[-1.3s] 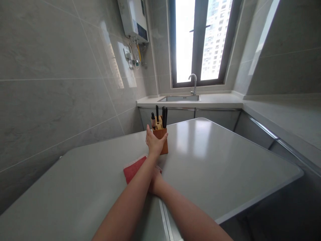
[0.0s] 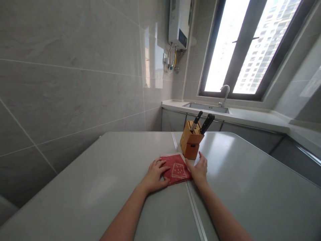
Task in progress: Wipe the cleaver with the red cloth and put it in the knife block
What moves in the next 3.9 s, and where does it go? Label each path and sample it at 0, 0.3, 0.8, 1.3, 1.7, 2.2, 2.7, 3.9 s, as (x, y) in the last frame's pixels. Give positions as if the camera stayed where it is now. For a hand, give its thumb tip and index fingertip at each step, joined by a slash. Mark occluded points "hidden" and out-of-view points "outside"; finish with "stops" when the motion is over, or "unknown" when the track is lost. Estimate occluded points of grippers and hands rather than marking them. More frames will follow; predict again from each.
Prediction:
left hand: (167, 181)/(171, 169) (166, 181)/(172, 169) (169, 180)/(170, 165) (168, 181)/(169, 161) (168, 177)/(170, 169) (170, 181)/(173, 170) (170, 177)/(173, 165) (164, 167)/(164, 174)
right hand: (187, 158)/(199, 152) (184, 146)/(204, 142) (188, 138)/(202, 137) (191, 139)/(204, 136) (188, 137)/(203, 135) (187, 136)/(201, 134) (191, 142)/(204, 137) (166, 171)/(169, 177)

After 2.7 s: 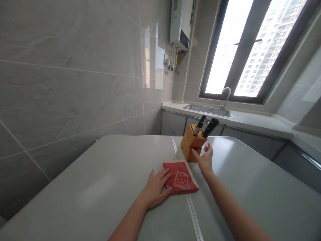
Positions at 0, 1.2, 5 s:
left hand: (170, 189)/(173, 174) (164, 178)/(164, 185) (160, 179)/(159, 182)
right hand: (193, 149)/(206, 144) (166, 181)/(169, 188) (132, 151)/(136, 140)

